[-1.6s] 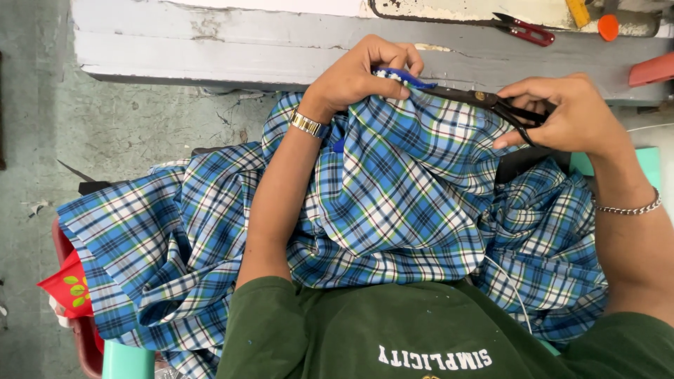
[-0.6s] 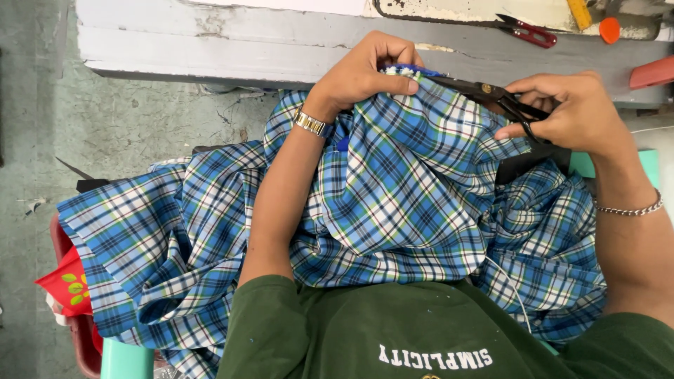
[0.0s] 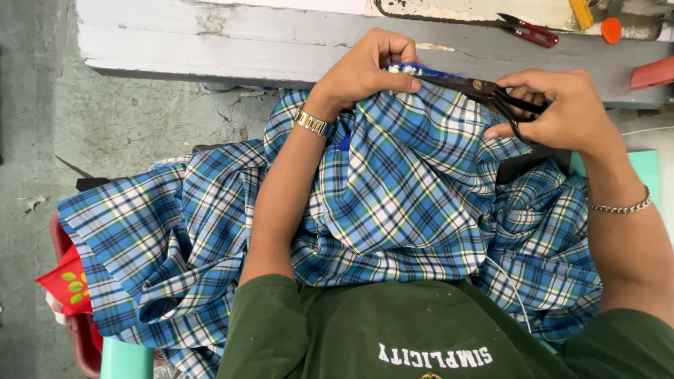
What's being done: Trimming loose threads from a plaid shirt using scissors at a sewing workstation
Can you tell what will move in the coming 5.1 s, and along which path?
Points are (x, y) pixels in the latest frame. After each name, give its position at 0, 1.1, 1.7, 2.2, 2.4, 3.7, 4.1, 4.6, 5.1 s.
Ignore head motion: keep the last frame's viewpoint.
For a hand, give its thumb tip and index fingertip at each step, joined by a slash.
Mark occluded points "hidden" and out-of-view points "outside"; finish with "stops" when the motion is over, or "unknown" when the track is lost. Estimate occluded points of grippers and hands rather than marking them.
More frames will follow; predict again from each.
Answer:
black tailor's scissors: (487, 89) (482, 91) (503, 92) (505, 95) (517, 105) (523, 116) (522, 114) (523, 115) (520, 119)
blue plaid shirt with blue lining: (398, 186) (396, 187) (398, 187) (400, 191) (406, 196) (415, 204) stops
left hand: (427, 86)/(397, 80) (424, 91)/(390, 78) (414, 78)/(390, 85) (423, 89)/(425, 91) (434, 94)/(440, 91) (458, 115)/(464, 95) (453, 113)/(462, 93) (457, 113)/(461, 91) (451, 119)/(468, 90)
right hand: (491, 141)/(498, 89) (490, 138)/(498, 91) (510, 144)/(520, 93) (509, 149)/(521, 95) (520, 160)/(531, 104) (526, 175)/(540, 113) (529, 174)/(542, 111) (531, 170)/(543, 114) (529, 178)/(539, 116)

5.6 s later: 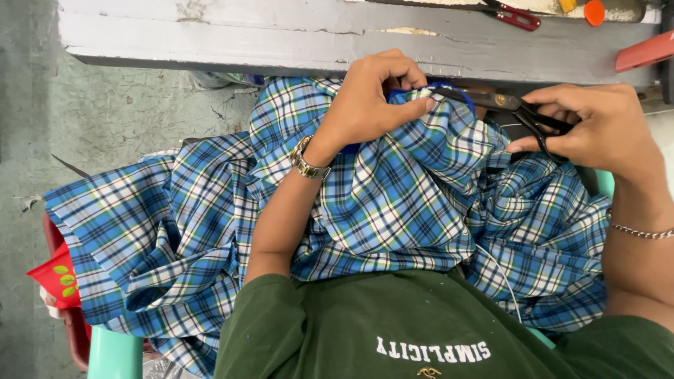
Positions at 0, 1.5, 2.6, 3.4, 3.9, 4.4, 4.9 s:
black tailor's scissors: (508, 102) (501, 110) (503, 112) (495, 117) (496, 128) stops
blue plaid shirt with blue lining: (390, 189) (390, 192) (392, 194) (391, 197) (393, 200) stops
left hand: (434, 101)/(421, 97) (424, 119)/(435, 101) (431, 122)/(440, 105) (432, 133)/(445, 116) (433, 136)/(450, 126) (441, 139)/(456, 132) (441, 140)/(457, 128)
right hand: (519, 157)/(531, 100) (517, 167)/(518, 109) (519, 167)/(520, 110) (511, 172)/(508, 114) (505, 181)/(507, 125) (507, 178)/(513, 127) (499, 183)/(510, 130)

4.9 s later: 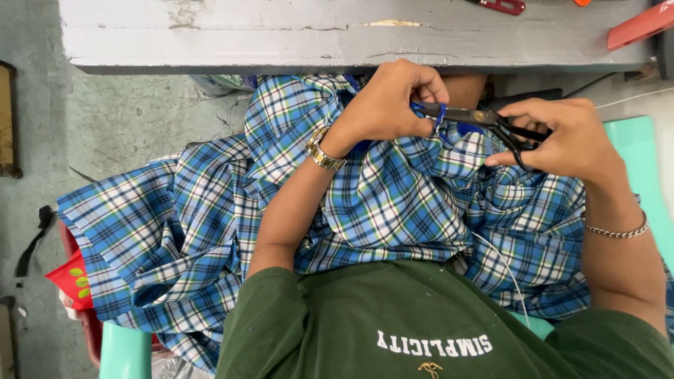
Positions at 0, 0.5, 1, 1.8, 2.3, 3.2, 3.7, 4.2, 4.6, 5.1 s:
black tailor's scissors: (487, 118) (486, 125) (487, 129) (492, 129) (495, 128) (469, 136) (471, 137) (470, 139) (474, 142) (475, 142)
blue plaid shirt with blue lining: (388, 191) (389, 193) (391, 196) (397, 193) (396, 196) (387, 203) stops
left hand: (428, 127)/(441, 113) (431, 128)/(445, 112) (434, 130)/(447, 115) (430, 109)/(419, 111) (415, 108)/(396, 111) (400, 126)/(401, 108) (398, 126)/(398, 108) (402, 133)/(401, 110) stops
right hand: (493, 168)/(500, 115) (487, 174)/(497, 124) (487, 179)/(497, 128) unknown

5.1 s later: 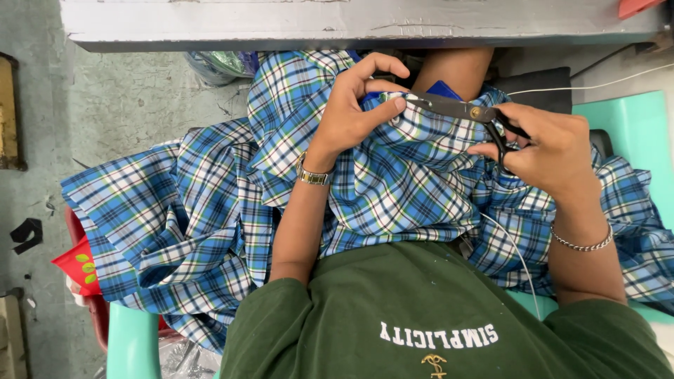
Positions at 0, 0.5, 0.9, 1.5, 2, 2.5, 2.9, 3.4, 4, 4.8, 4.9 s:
left hand: (405, 97)/(406, 76) (399, 90)/(406, 74) (403, 95)/(410, 72) (403, 94)/(407, 71) (398, 91)/(406, 71) (395, 87)/(406, 67) (395, 84)/(407, 61) (398, 87)/(408, 61) (398, 85)/(407, 60) (410, 111)/(405, 67) (408, 112)/(406, 67)

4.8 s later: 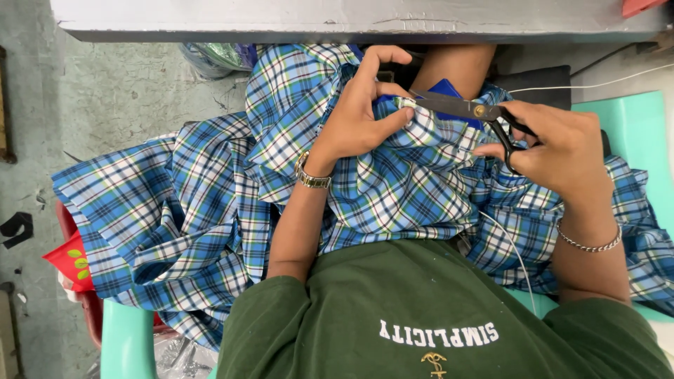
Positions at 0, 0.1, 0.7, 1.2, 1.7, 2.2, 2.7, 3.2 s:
black tailor's scissors: (484, 112) (486, 114) (478, 115) (538, 72) (534, 70) (559, 26) (562, 27) (565, 28)
blue plaid shirt with blue lining: (392, 177) (391, 177) (390, 180) (396, 176) (417, 174) (411, 166) (412, 169) (380, 175)
left hand: (413, 108)/(409, 63) (411, 109)/(409, 63) (415, 114)/(412, 70) (402, 103)/(398, 84) (328, 160)/(352, 145) (331, 120)/(338, 103) (317, 137)/(324, 126) (223, 130)/(253, 143)
right hand: (473, 158)/(495, 112) (476, 159)/(498, 111) (470, 153)/(496, 117) (498, 118)/(536, 80) (504, 108)/(539, 75) (533, 25)/(572, 45) (520, 27)/(538, 28) (460, 105)/(473, 106)

